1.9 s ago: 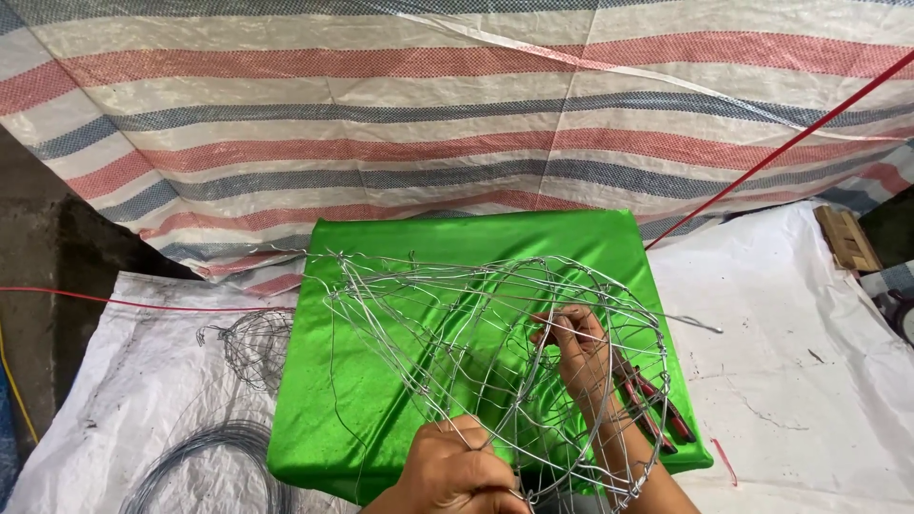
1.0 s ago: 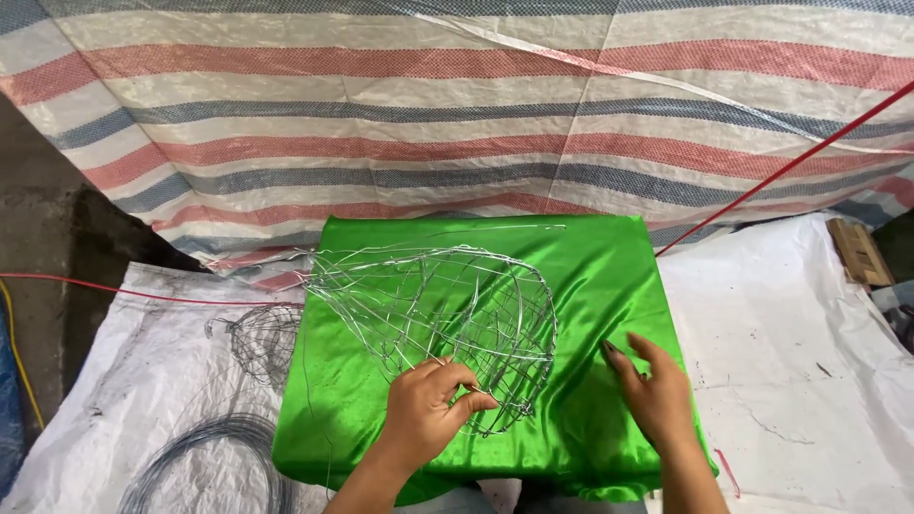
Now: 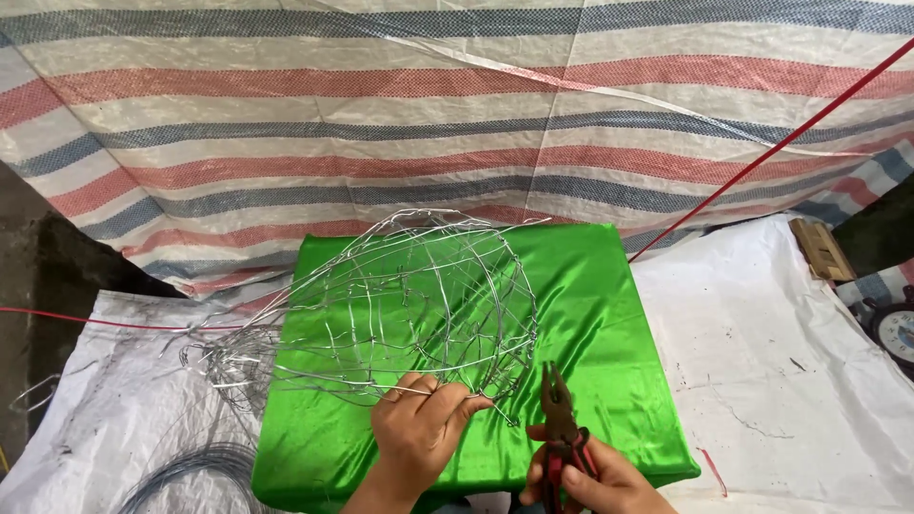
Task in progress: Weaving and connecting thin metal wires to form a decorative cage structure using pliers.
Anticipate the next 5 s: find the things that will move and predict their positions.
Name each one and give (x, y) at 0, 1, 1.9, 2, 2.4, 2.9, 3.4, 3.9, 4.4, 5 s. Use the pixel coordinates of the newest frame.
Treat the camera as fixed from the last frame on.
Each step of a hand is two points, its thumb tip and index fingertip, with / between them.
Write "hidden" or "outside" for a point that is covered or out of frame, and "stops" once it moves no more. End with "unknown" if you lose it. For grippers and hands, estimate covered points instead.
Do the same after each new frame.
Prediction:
silver wire cage frame: (411, 311) (412, 315) (413, 312) (413, 313) (426, 318) (418, 316) (457, 318) (471, 321) (470, 323) (454, 322)
red and black pliers: (563, 434) (547, 411) (547, 409) (551, 413) (572, 424) (587, 394) (581, 375) (593, 379) stops
left hand: (489, 392)/(462, 402) (494, 393)/(475, 400) (486, 384)/(473, 394) (488, 385)/(469, 396) (497, 401)/(475, 406) (489, 396)/(468, 402) (510, 402)/(482, 406) (518, 406)/(496, 406) (522, 411)/(499, 410) (512, 405)/(493, 406)
right hand: (565, 475)/(533, 432) (542, 443)/(525, 413) (548, 440)/(530, 414) (553, 442)/(532, 417) (600, 445)/(564, 441) (584, 420)/(580, 408) (585, 382)/(592, 361) (571, 380)/(561, 382) (571, 382)/(555, 376) (555, 385)/(544, 383)

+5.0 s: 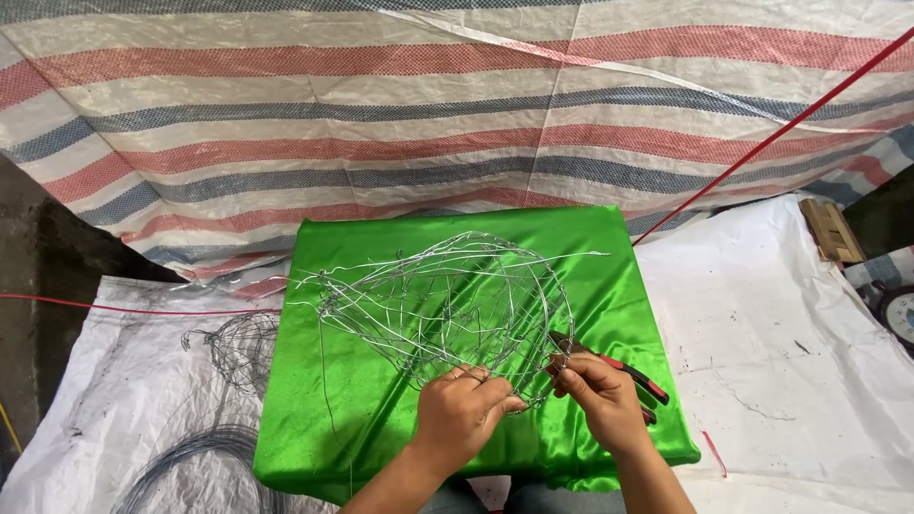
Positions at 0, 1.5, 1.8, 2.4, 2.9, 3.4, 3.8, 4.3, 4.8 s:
left hand: (520, 397)/(500, 398) (511, 366)/(505, 364) (508, 365)/(498, 373) (504, 373)/(496, 371) (504, 372)/(499, 371) (512, 373)/(503, 373) (513, 374)/(505, 375) (517, 377)/(504, 380) (513, 386)/(504, 393)
right hand: (562, 376)/(552, 374) (539, 391)/(537, 378) (536, 391)/(537, 382) (532, 395)/(531, 388) (539, 396)/(543, 390) (537, 408)/(539, 397) (551, 397)/(547, 380) (538, 405)/(537, 388) (534, 392)/(535, 378)

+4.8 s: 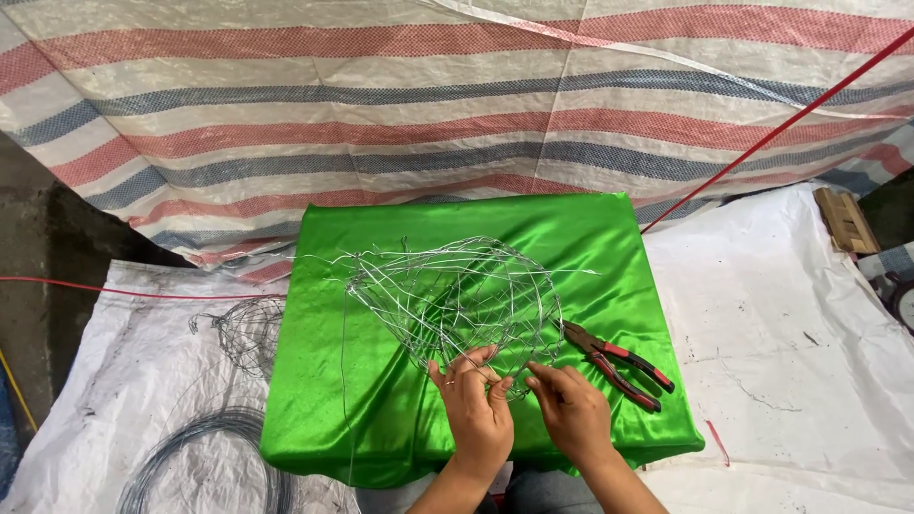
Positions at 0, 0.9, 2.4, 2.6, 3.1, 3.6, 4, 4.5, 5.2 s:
silver wire cage frame: (464, 306) (477, 306) (513, 313) (513, 315) (509, 307) (509, 313) (512, 314) (518, 322) (523, 333)
left hand: (510, 375)/(500, 382) (530, 395)/(518, 385) (554, 398)/(524, 373) (528, 380)/(520, 366) (527, 369)/(496, 337) (479, 319)/(469, 300) (496, 324)/(492, 312) (527, 343)/(515, 347) (531, 350)/(540, 334)
right hand: (532, 380)/(532, 366) (543, 392)/(527, 378) (569, 389)/(563, 366) (569, 382)/(563, 359) (576, 361)/(560, 340) (580, 384)/(562, 362) (583, 380)/(566, 361) (602, 367)/(588, 357) (567, 334)/(567, 331)

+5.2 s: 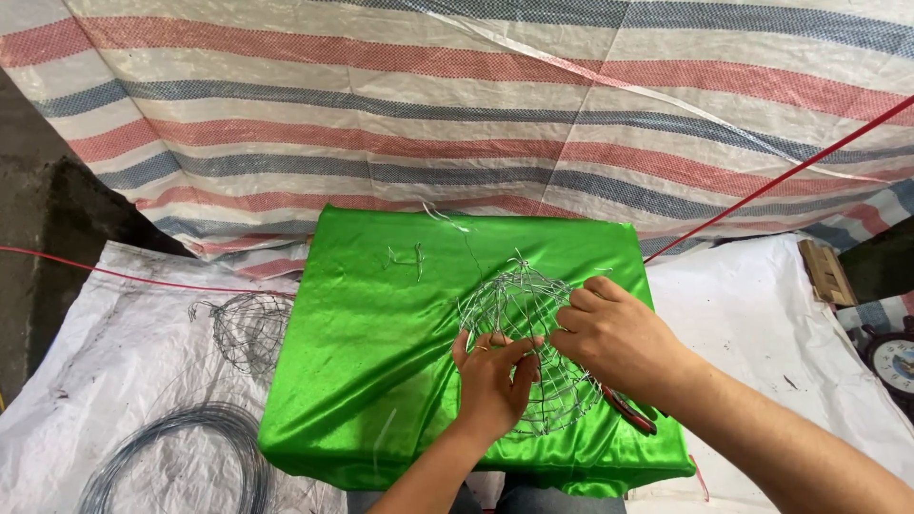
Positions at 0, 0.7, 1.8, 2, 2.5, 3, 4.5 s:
left hand: (533, 360)/(543, 345) (546, 360)/(541, 346) (550, 359)/(548, 365) (543, 353)/(539, 360) (539, 338)/(538, 342) (528, 342)/(507, 355) (522, 378)/(536, 367)
right hand: (571, 345)/(571, 342) (557, 338)/(569, 336) (567, 360)/(563, 325) (562, 361)/(560, 323) (548, 357)/(548, 321) (557, 344)/(559, 308) (568, 355)/(567, 327)

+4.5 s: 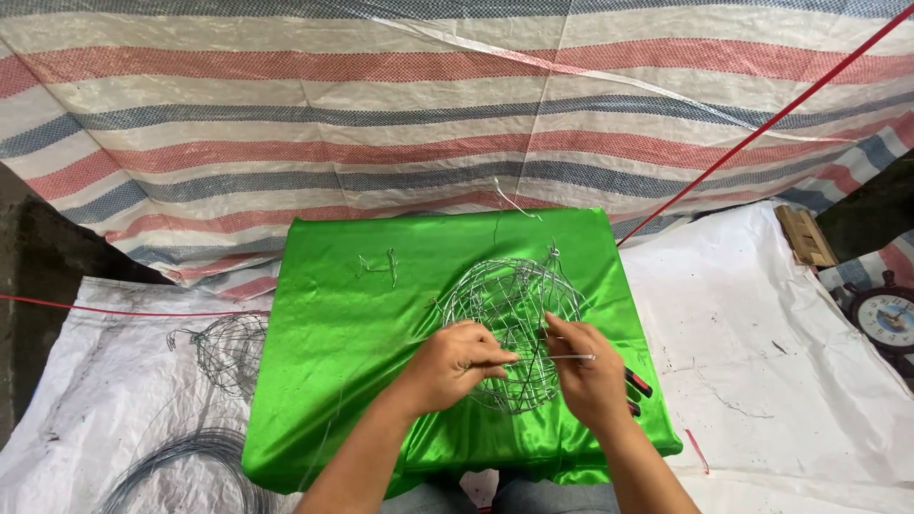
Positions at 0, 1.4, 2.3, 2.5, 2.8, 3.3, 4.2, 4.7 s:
silver wire cage frame: (514, 331) (515, 341) (519, 355) (520, 358) (523, 359) (526, 367) (524, 359) (524, 360)
left hand: (502, 372)/(515, 360) (499, 357)/(507, 328) (548, 310)/(554, 295) (547, 313)/(557, 301) (517, 298)/(540, 286) (515, 318)/(527, 318) (481, 311)/(483, 298) (460, 328)/(466, 315)
right hand: (549, 344)/(546, 315) (544, 334)/(537, 337) (560, 323)/(549, 345) (558, 326)/(548, 349) (578, 325)/(564, 342) (572, 326)/(561, 331) (565, 340)/(558, 343) (562, 336)/(557, 345)

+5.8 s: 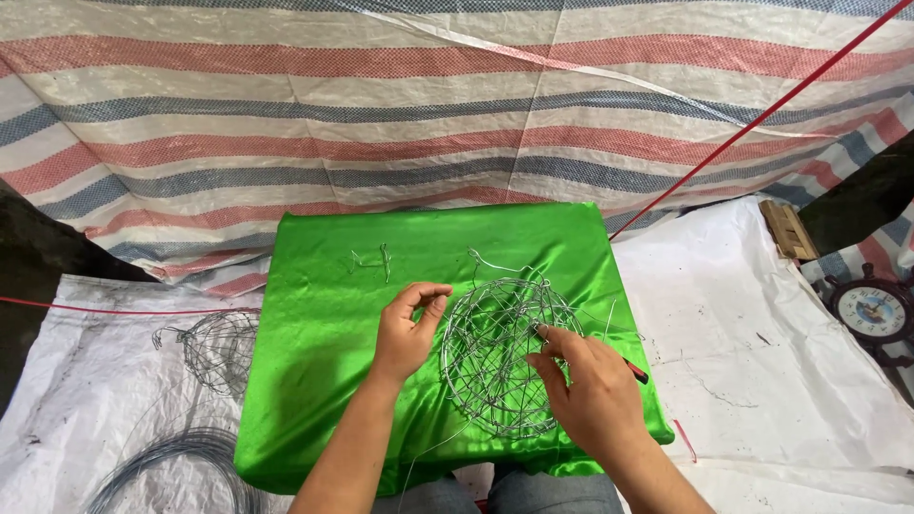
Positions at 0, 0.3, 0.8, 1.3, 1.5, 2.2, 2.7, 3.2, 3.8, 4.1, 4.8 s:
silver wire cage frame: (511, 356) (510, 356) (517, 359) (522, 361) (524, 364) (532, 372) (534, 371) (534, 376) (536, 373) (533, 376) (540, 381)
left hand: (447, 302)/(450, 291) (438, 323)/(443, 308) (528, 347)/(522, 318) (548, 332)/(525, 292) (545, 323)/(525, 295) (542, 330)/(537, 299) (538, 337)/(528, 306) (533, 328)/(545, 317) (549, 331)/(561, 326) (547, 333)/(559, 322) (571, 338)/(567, 316)
right hand: (534, 355)/(544, 333) (533, 361)/(539, 333) (541, 356)/(543, 328) (551, 362)/(545, 328) (552, 364)/(546, 326) (556, 353)/(553, 315) (565, 363)/(556, 334) (576, 331)/(560, 350) (585, 344)/(577, 355) (622, 369)/(598, 331) (592, 359)/(595, 342)

